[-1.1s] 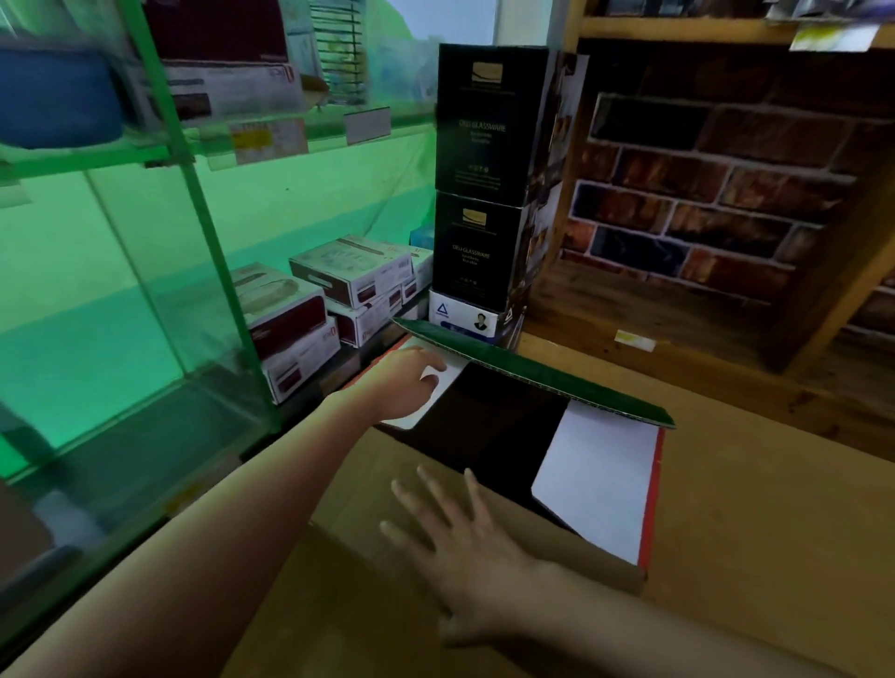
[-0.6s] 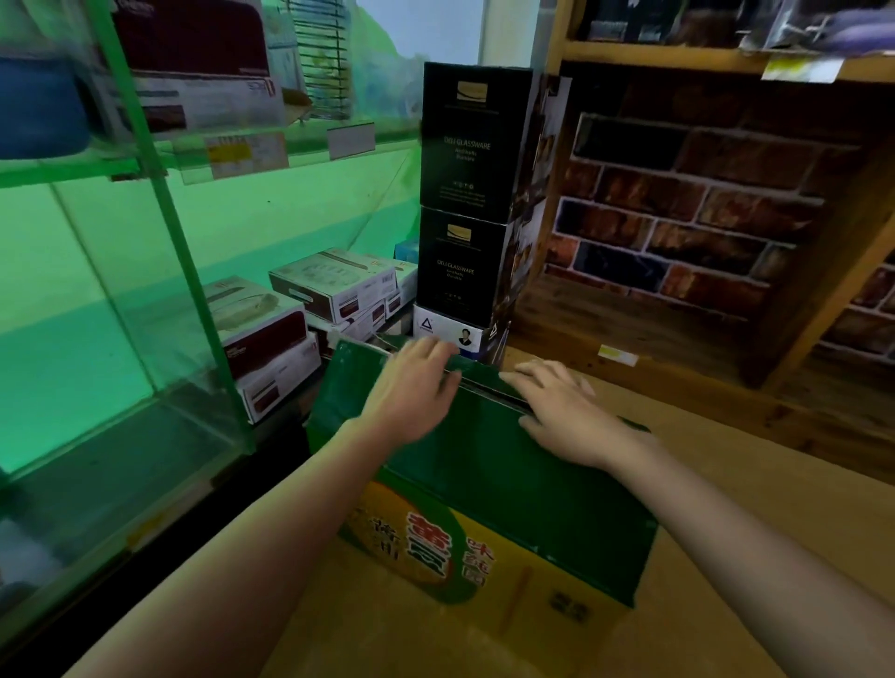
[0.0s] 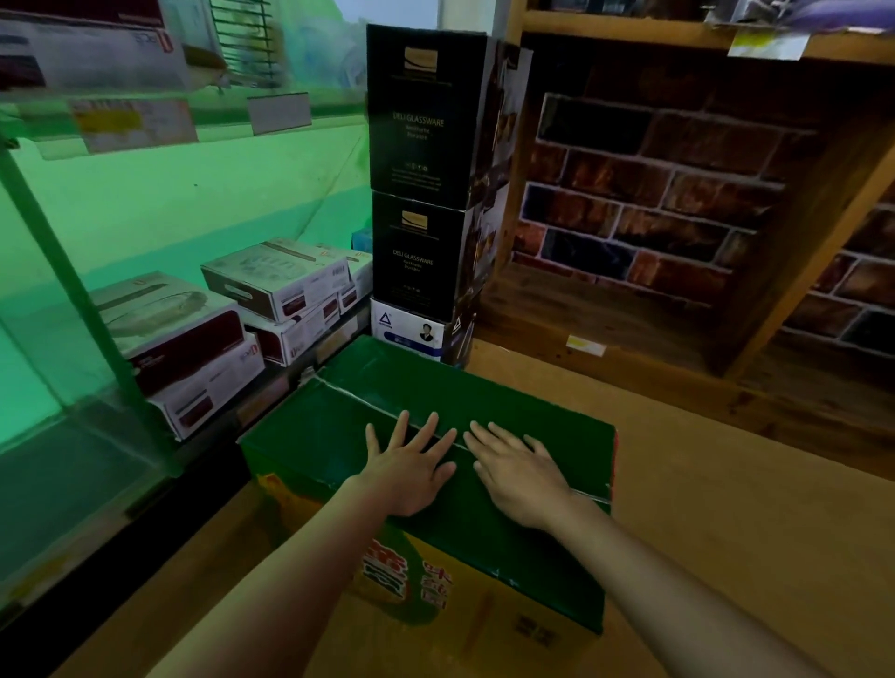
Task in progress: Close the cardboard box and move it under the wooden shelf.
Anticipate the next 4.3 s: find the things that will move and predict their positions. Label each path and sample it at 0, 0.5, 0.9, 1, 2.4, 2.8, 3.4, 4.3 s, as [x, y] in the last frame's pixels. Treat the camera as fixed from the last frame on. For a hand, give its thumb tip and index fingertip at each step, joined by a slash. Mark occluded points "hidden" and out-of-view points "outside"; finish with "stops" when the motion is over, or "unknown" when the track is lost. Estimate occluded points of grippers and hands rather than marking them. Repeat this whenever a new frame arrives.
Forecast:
green-topped cardboard box: [436, 496] [434, 492] [431, 488] [433, 489] [560, 516] [633, 433] [689, 330] [671, 309]
left hand: [455, 460]/[455, 425] [456, 460]/[453, 428] [458, 456]/[444, 428] [459, 457]/[444, 427] [542, 452]/[469, 381] [622, 365]/[560, 304] [676, 270]/[632, 225] [658, 263]/[629, 242]
right hand: [473, 459]/[462, 426] [483, 454]/[478, 419] [523, 431]/[538, 398] [517, 431]/[539, 397] [595, 482]/[636, 462] [686, 399]/[737, 393] [740, 290]/[784, 304] [705, 278]/[717, 277]

